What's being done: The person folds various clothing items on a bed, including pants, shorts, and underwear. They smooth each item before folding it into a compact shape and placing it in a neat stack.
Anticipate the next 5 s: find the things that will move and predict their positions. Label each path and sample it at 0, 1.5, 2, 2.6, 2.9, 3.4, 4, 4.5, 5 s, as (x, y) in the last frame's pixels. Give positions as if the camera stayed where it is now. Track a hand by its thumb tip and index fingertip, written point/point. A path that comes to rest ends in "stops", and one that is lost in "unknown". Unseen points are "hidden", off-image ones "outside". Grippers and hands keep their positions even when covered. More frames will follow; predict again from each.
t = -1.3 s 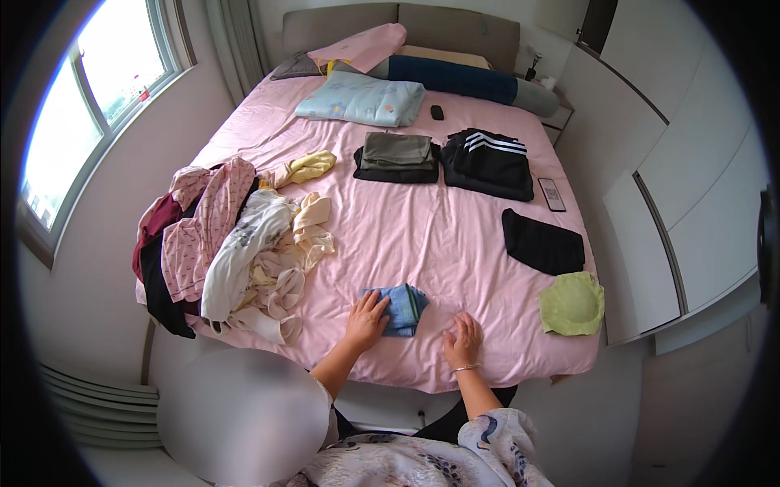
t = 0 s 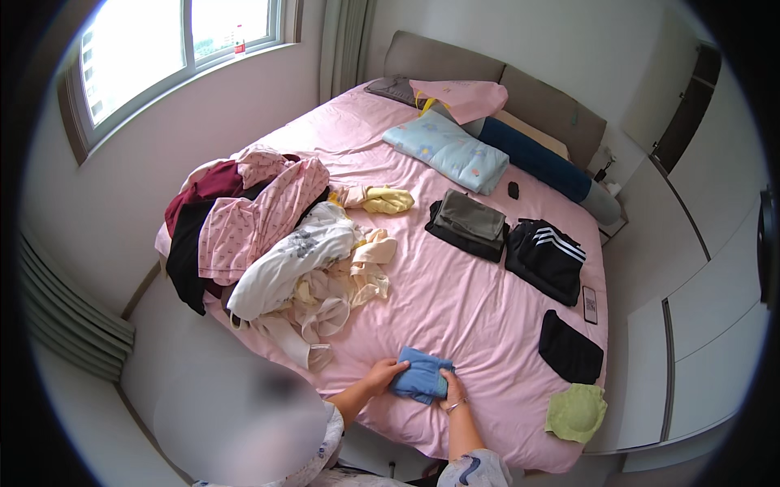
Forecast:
blue folded shorts: (420, 375) (418, 378) (418, 379) (421, 384) (424, 381) (426, 390) (424, 389) (427, 391) (436, 353)
left hand: (407, 361)/(411, 366) (401, 368)/(406, 368) (402, 382)/(405, 382) (403, 388)/(406, 385) (404, 388)/(408, 384) (408, 389)/(410, 388) (405, 390)/(407, 390) (410, 387)/(410, 388) (421, 343)/(425, 339)
right hand: (441, 371)/(437, 369) (435, 380)/(431, 374) (437, 382)/(435, 377) (435, 395)/(430, 388) (439, 391)/(434, 385) (441, 397)/(433, 391) (441, 397)/(433, 392) (445, 397)/(439, 390) (455, 355)/(453, 352)

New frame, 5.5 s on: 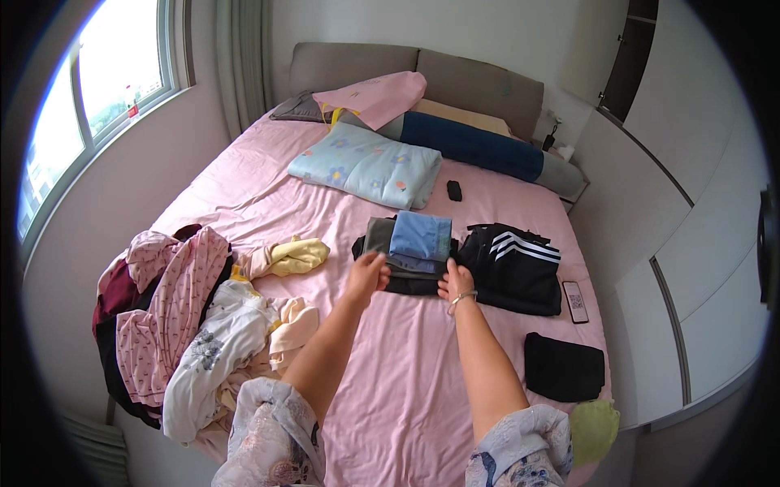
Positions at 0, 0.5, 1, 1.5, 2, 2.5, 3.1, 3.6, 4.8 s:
peach-cream high-waisted underwear: (292, 330) (292, 330) (292, 330) (292, 330) (367, 471) (374, 465) (408, 454) (425, 460) (399, 428)
left hand: (385, 261)/(385, 258) (384, 398)/(382, 379) (344, 430)/(336, 408) (327, 399)/(324, 396) outside (352, 472)/(354, 464) (339, 414)/(336, 403) (389, 409)/(377, 395) (349, 449)/(333, 432)
right hand: (451, 264)/(449, 268) (424, 415)/(438, 393) (422, 466)/(436, 446) (423, 467)/(438, 448) (422, 471)/(419, 471) (425, 468)/(423, 466) (472, 451)/(469, 445) (502, 423)/(498, 425) (459, 465)/(465, 457)

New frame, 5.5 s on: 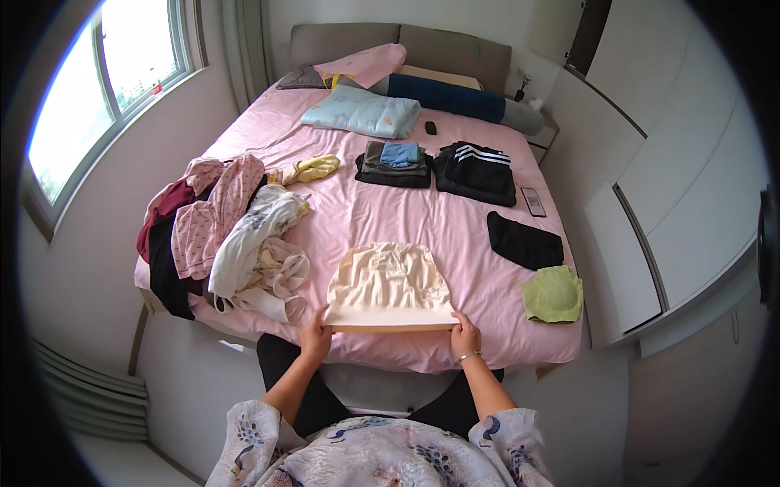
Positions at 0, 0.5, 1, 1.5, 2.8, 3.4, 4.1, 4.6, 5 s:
peach-cream high-waisted underwear: (390, 287) (401, 313) (405, 228) (392, 294) (394, 293) (394, 296) (393, 312) (394, 304) (392, 302)
left hand: (327, 326)/(327, 307) (325, 265)/(333, 258) (335, 243)/(345, 235) (332, 338)/(339, 330) (377, 341)/(379, 331) (372, 342)/(376, 334) (359, 344)/(372, 336) (365, 320)/(360, 321) (353, 309)/(351, 300)
right hand: (461, 324)/(456, 314) (487, 278)/(485, 268) (481, 265)/(477, 255) (457, 341)/(453, 333) (408, 342)/(404, 334) (420, 342)/(419, 337) (422, 347)/(412, 341) (423, 321)/(426, 321) (433, 307)/(435, 306)

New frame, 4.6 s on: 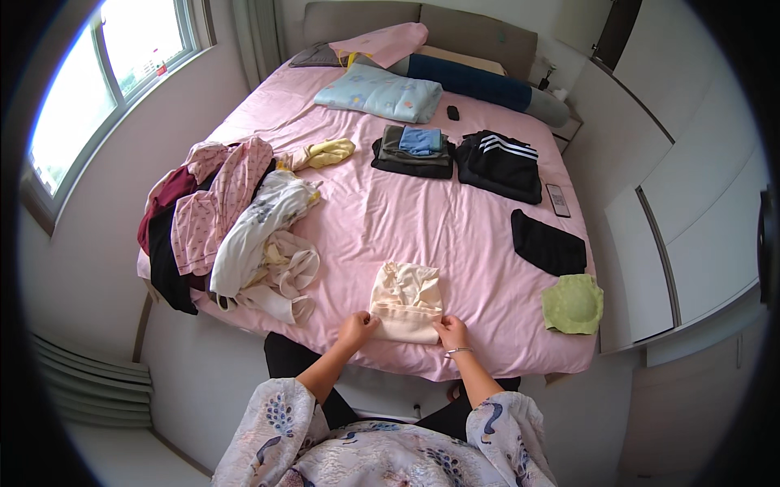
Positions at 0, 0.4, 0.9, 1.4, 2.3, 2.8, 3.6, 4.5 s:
peach-cream high-waisted underwear: (406, 303) (405, 303) (405, 307) (406, 316) (406, 320) (404, 324) (480, 306) (530, 312)
left hand: (375, 320)/(369, 321) (363, 310)/(361, 299) (385, 272)/(386, 272) (378, 295)/(381, 292) (373, 330)/(367, 319) (381, 328)/(380, 324) (426, 319)/(431, 307) (388, 343)/(391, 341)
right hand: (435, 322)/(439, 321) (448, 311)/(450, 309) (433, 277)/(434, 282) (441, 306)/(441, 297) (443, 324)/(444, 323) (421, 326)/(421, 323) (500, 318)/(503, 308) (536, 338)/(536, 335)

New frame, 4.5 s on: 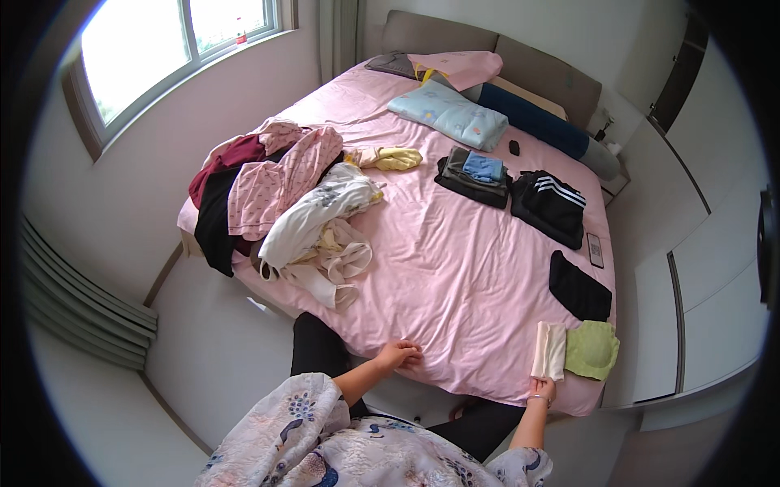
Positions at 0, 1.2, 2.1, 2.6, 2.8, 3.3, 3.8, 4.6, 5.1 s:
pale yellow underwear: (327, 239) (334, 234) (437, 324) (436, 311) (447, 309) (438, 300) (435, 306) (438, 337) (442, 334)
left hand: (415, 349)/(418, 347) (336, 237)/(338, 241) (411, 340)/(410, 335) (413, 285)/(418, 285) (419, 287)/(423, 287) (401, 295)/(401, 295) (413, 285)/(412, 287) (397, 359)/(405, 353) (405, 335)/(406, 330)
right hand: (548, 377)/(548, 374) (511, 354)/(506, 355) (468, 337)/(472, 331) (462, 322)/(459, 329) (481, 307)/(479, 308) (455, 332)/(463, 324) (455, 287)/(460, 282) (458, 369)/(457, 363) (461, 344)/(460, 345)

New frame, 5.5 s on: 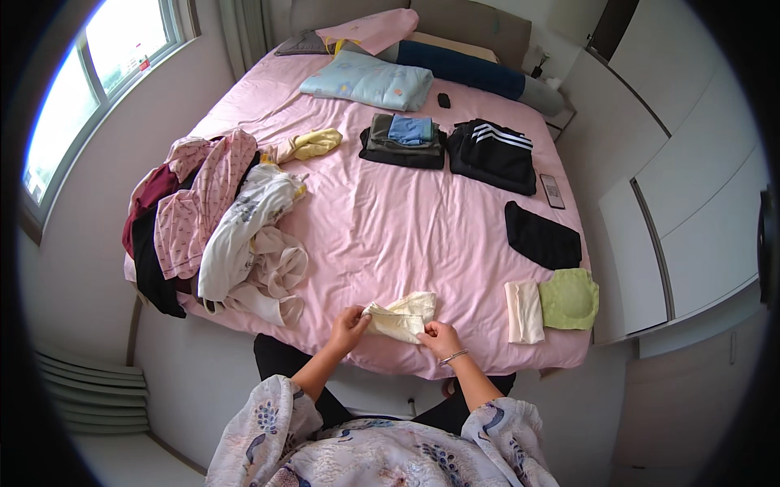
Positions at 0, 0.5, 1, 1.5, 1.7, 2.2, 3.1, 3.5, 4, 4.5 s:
pale yellow underwear: (401, 318) (402, 310) (411, 315) (497, 297) (528, 297) (525, 310) stops
bunch of yellow and peach underwear: (305, 146) (305, 146) (305, 146) (305, 146) (305, 146) (305, 146) (305, 146) (304, 150) (320, 170) (319, 175)
left hand: (368, 315)/(368, 312) (368, 305)/(361, 297) (377, 315)/(378, 311) (458, 287)/(464, 279) (492, 275)/(491, 262) (361, 308)/(370, 306) (322, 201)/(316, 195) (297, 159)/(284, 145) (288, 179)/(287, 183) (326, 195)/(322, 191)
right hand: (417, 332)/(419, 327) (433, 301)/(442, 300) (435, 311)/(432, 311) (521, 307)/(515, 300) (545, 313)/(540, 306) (514, 342)/(507, 345) (452, 320)/(463, 304) stops

